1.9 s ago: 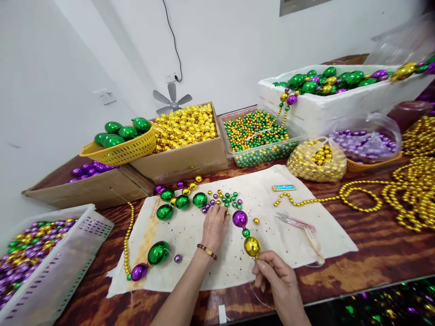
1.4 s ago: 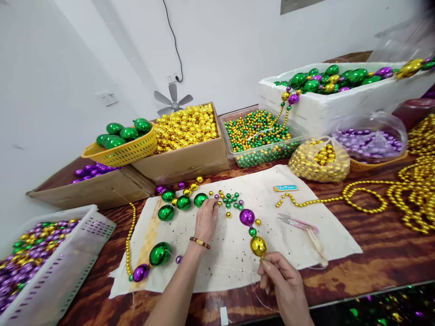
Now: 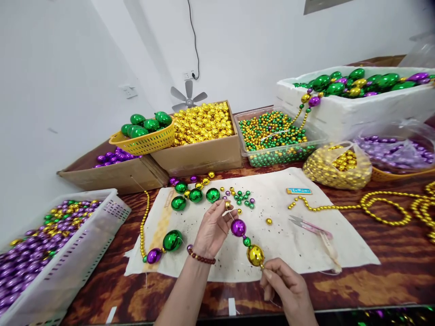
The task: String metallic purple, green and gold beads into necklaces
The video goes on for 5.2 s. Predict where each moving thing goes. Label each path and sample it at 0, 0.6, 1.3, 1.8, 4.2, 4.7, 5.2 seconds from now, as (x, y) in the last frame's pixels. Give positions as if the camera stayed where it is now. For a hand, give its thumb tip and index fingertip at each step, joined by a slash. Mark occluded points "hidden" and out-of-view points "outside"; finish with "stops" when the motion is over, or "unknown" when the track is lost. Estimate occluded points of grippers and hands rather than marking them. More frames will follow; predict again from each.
partly strung bead necklace: (173, 241) (173, 241) (173, 241) (173, 241) (172, 274) stops
long threaded beading needle: (247, 241) (247, 241) (245, 230) (282, 222) hidden hidden outside
large gold bead: (256, 255) (256, 255) (244, 251) (250, 252) hidden (202, 260) (202, 260)
large purple bead: (239, 228) (238, 228) (246, 223) (266, 232) hidden (223, 254) (223, 254)
small gold bead: (228, 205) (227, 207) (247, 211) (275, 224) hidden (237, 254) (237, 254)
large green oval bead: (213, 195) (213, 195) (213, 195) (213, 195) (213, 195) (214, 196) (230, 201)
left hand: (226, 203)/(227, 203) (224, 206)/(227, 202) (247, 208)/(251, 208) (276, 220)/(279, 224) (235, 263)/(235, 261) (215, 196)/(208, 190) (234, 209)/(225, 187)
right hand: (267, 269)/(265, 279) (267, 268)/(265, 280) (262, 247)/(259, 249) (285, 211)/(285, 217) unknown

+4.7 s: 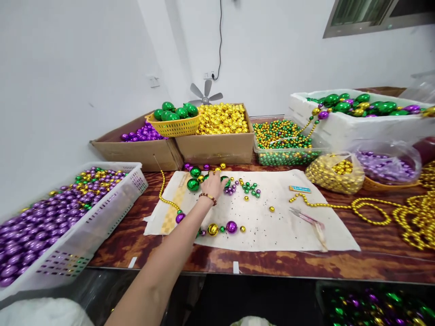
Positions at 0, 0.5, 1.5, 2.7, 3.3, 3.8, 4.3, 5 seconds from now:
long threaded beading needle: hidden (355, 279) hidden (262, 246) (274, 255) (273, 223) (270, 210) (265, 215)
large green oval bead: (225, 182) (242, 184) (278, 239) (246, 202) (270, 233) (273, 231) (270, 221) (265, 225)
left hand: (229, 179)/(222, 175) (248, 187)/(242, 170) (286, 255)/(289, 230) (244, 205)/(245, 189) (272, 243)/(266, 217) (274, 231)/(269, 211) (236, 190)/(239, 191) (246, 194)/(247, 194)

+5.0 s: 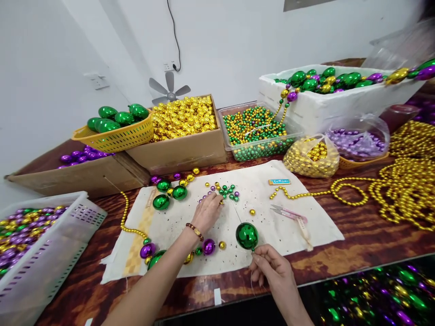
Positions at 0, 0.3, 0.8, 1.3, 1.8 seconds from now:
left hand: (222, 205)/(224, 203) (214, 196)/(216, 194) (212, 189)/(213, 188) (223, 197)/(228, 192) (232, 203)/(234, 193)
right hand: (255, 254)/(255, 260) (255, 254)/(254, 263) (255, 253)/(253, 262) (258, 257)/(257, 264) (259, 253)/(257, 251)

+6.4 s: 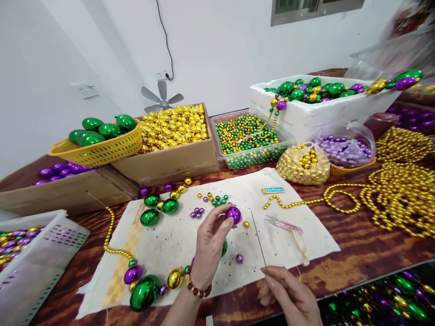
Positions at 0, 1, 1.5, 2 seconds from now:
long threaded beading needle: (258, 239) (250, 241) hidden hidden
large purple bead: (233, 216) (230, 215) (223, 209) (231, 218)
left hand: (232, 219)/(231, 206) (229, 220)/(227, 207) (217, 211)/(219, 201) (226, 218)/(227, 207)

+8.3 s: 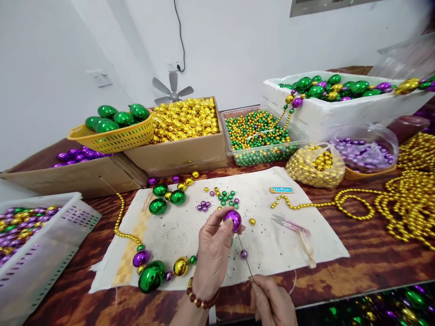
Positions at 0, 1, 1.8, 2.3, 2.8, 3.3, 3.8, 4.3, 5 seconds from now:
long threaded beading needle: hidden (244, 258) (244, 257) (245, 257) (243, 257) (255, 251) (266, 218) (264, 225) (264, 221)
large purple bead: (232, 221) (232, 225) (232, 221) (237, 231) (232, 229) (248, 233) (270, 231) stops
left hand: (232, 220)/(232, 209) (228, 227)/(228, 209) (227, 220)/(230, 209) (234, 233)/(235, 217) (233, 232)/(231, 221) (251, 235)/(248, 221) (234, 205)/(237, 208) (231, 205)/(236, 202) (238, 199)/(239, 197)

